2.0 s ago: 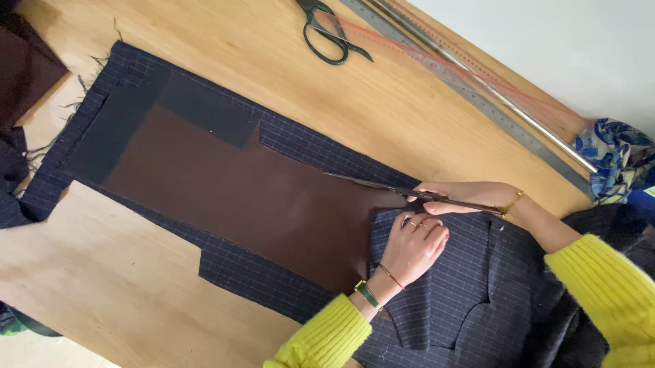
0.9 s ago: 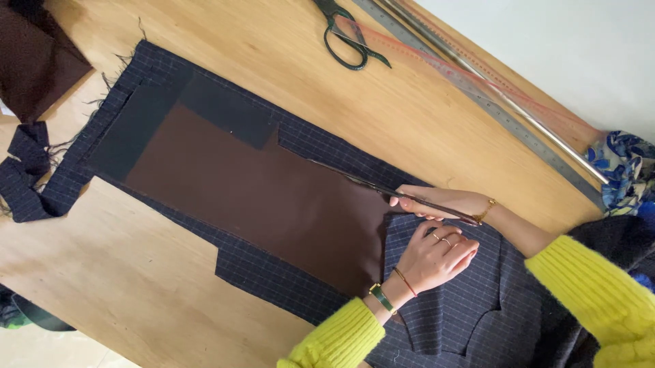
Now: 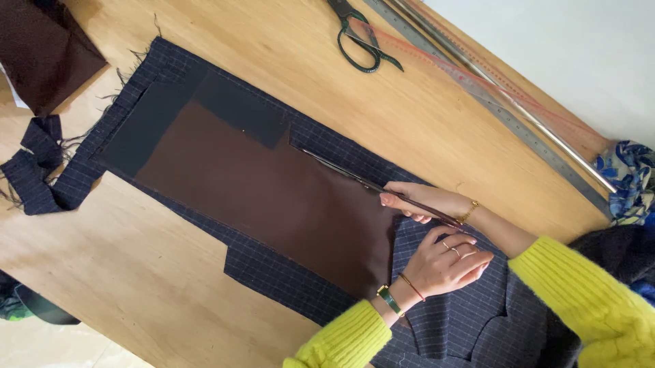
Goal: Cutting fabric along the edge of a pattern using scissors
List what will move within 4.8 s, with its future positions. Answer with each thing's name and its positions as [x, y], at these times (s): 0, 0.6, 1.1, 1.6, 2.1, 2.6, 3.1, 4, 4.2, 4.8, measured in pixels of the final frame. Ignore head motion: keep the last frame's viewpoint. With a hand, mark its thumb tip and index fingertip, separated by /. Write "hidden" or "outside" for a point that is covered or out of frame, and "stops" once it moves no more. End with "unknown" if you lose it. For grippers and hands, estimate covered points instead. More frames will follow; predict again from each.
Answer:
red-handled tailor's scissors: [381, 189] [375, 188] [377, 190] [391, 210] [346, 200] [323, 209] [322, 230] [304, 222] [306, 223] [287, 210]
left hand: [485, 262]/[490, 257] [490, 267]/[495, 266] [489, 271]/[494, 273] [348, 228]/[355, 217] [276, 154]/[281, 144] [281, 153]/[286, 136] [281, 153]/[285, 136] [283, 156]/[286, 134] [283, 156]/[285, 135] [283, 156]/[283, 128]
right hand: [376, 196]/[393, 206] [370, 197]/[380, 203] [372, 198]/[380, 201] [363, 215]/[381, 198] [330, 226]/[359, 202] [304, 239]/[341, 224] [304, 237]/[323, 241] [288, 221]/[297, 235] [290, 227]/[301, 241] [281, 215]/[280, 233]

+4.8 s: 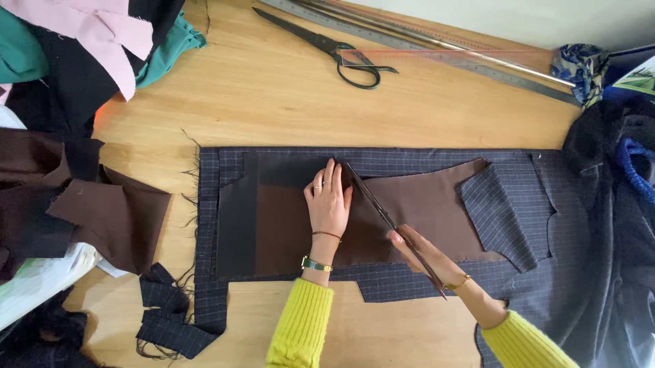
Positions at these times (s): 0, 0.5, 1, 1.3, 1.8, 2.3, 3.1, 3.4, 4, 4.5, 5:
red-handled tailor's scissors: [393, 227] [387, 227] [382, 225] [386, 220] [406, 173] [381, 158] [359, 157] [357, 158] [335, 155] [321, 153] [315, 152]
left hand: [349, 188]/[339, 167] [350, 189]/[338, 165] [350, 190]/[337, 167] [344, 187]/[325, 165] [343, 183]/[308, 161] [344, 183]/[298, 164] [339, 181]/[292, 163] stops
right hand: [393, 233]/[396, 247] [388, 226]/[387, 244] [382, 225]/[377, 246] [393, 224]/[380, 237] [412, 175]/[392, 167] [390, 167]/[372, 158] [360, 166]/[355, 168] [356, 164]/[355, 166] [333, 159]/[339, 165] [317, 162]/[328, 164] [310, 160]/[320, 161]

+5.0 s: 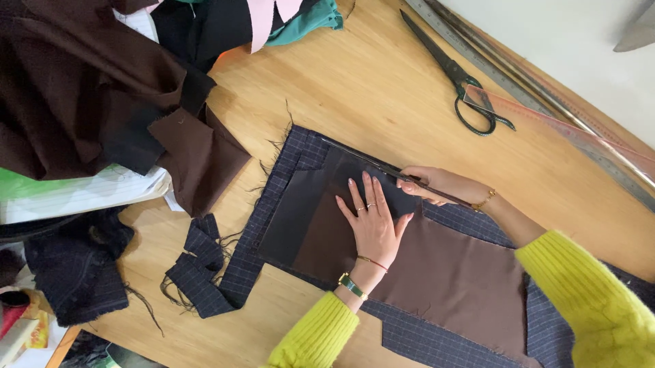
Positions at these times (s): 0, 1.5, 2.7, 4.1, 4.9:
red-handled tailor's scissors: [403, 177] outside [597, 260] [575, 193] [576, 198]
navy plaid fabric: [471, 354] [471, 354] [492, 365] outside outside
left hand: [411, 215]/[376, 178] [417, 217]/[391, 183] [434, 209]/[438, 206] [342, 151]/[332, 117] [243, 253]/[235, 258]
right hand: [397, 184]/[402, 187] outside [585, 284]/[602, 266] [581, 221]/[592, 194] [544, 352]/[576, 332]

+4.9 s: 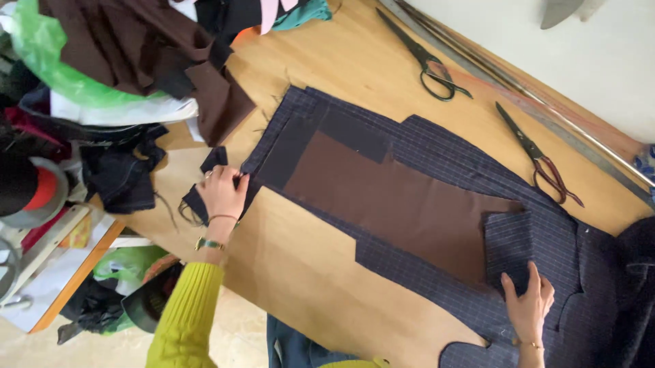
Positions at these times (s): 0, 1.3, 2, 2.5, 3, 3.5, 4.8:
brown fabric pattern piece: [394, 202] [400, 209] [404, 211] [411, 214] [409, 218] [410, 212] [400, 212]
navy plaid fabric: [471, 298] [471, 298] [474, 311] [486, 315] [486, 317] stops
left hand: [245, 177]/[239, 180] [234, 164]/[227, 165] [176, 128]/[181, 111] [259, 151]/[261, 140] [255, 96]/[251, 100] [314, 116]/[307, 96] [490, 278]/[497, 245]
right hand: [504, 280]/[532, 263] [566, 294]/[570, 293] [557, 282]/[570, 278] [553, 270]/[560, 273] [577, 294]/[595, 299] [534, 296]/[565, 299] [573, 273]/[583, 271]

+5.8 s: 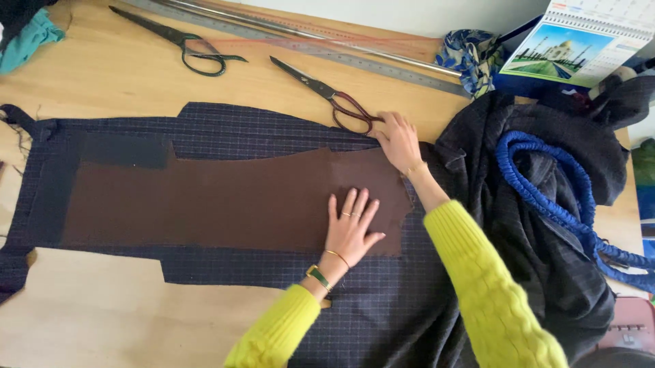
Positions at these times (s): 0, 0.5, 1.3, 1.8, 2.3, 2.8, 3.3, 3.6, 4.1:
red-handled tailor's scissors: [327, 93] [334, 92] [476, 263] [498, 291] [492, 281] [482, 267] [498, 260] [492, 261] [484, 264]
left hand: [383, 237]/[378, 203] [411, 313]/[411, 276] [386, 271]/[386, 257] [382, 259]/[377, 249] [391, 284]/[388, 269] [395, 309]/[393, 292] [397, 295]/[386, 265] [397, 297]/[389, 268] [384, 284]/[388, 271]
right hand: [375, 133]/[378, 116] [366, 119]/[365, 102] [487, 282]/[465, 262] [506, 308]/[481, 295] [510, 296]/[478, 280] [499, 276]/[468, 266] [520, 274]/[484, 260] [512, 268]/[482, 257] [507, 268]/[474, 268]

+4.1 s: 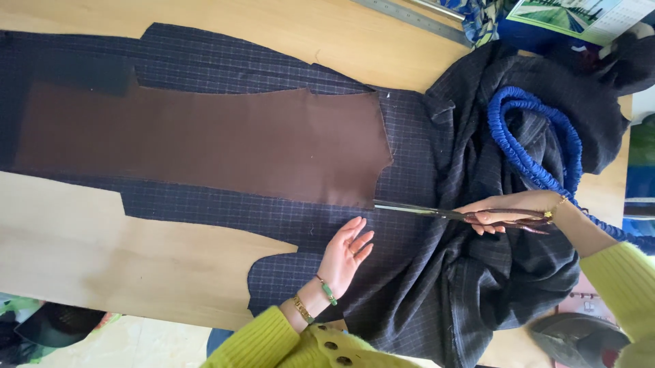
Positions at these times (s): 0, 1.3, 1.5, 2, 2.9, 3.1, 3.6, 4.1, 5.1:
red-handled tailor's scissors: [455, 215] [426, 214] [430, 213] [425, 212] [421, 213] [420, 213] [422, 216] [422, 215] [389, 214]
left hand: [353, 231]/[359, 220] [344, 222]/[361, 214] [343, 221]/[359, 212] [340, 220]/[357, 213] [339, 219]/[358, 213] [340, 220]/[358, 214] [340, 221]/[358, 215] stops
right hand: [478, 220]/[446, 221] [448, 222]/[426, 223] [454, 222]/[439, 229] [447, 226]/[429, 228] [429, 228]/[409, 213] [430, 229]/[410, 212] [430, 232]/[413, 214] [430, 232]/[414, 214] [395, 223]/[391, 224]

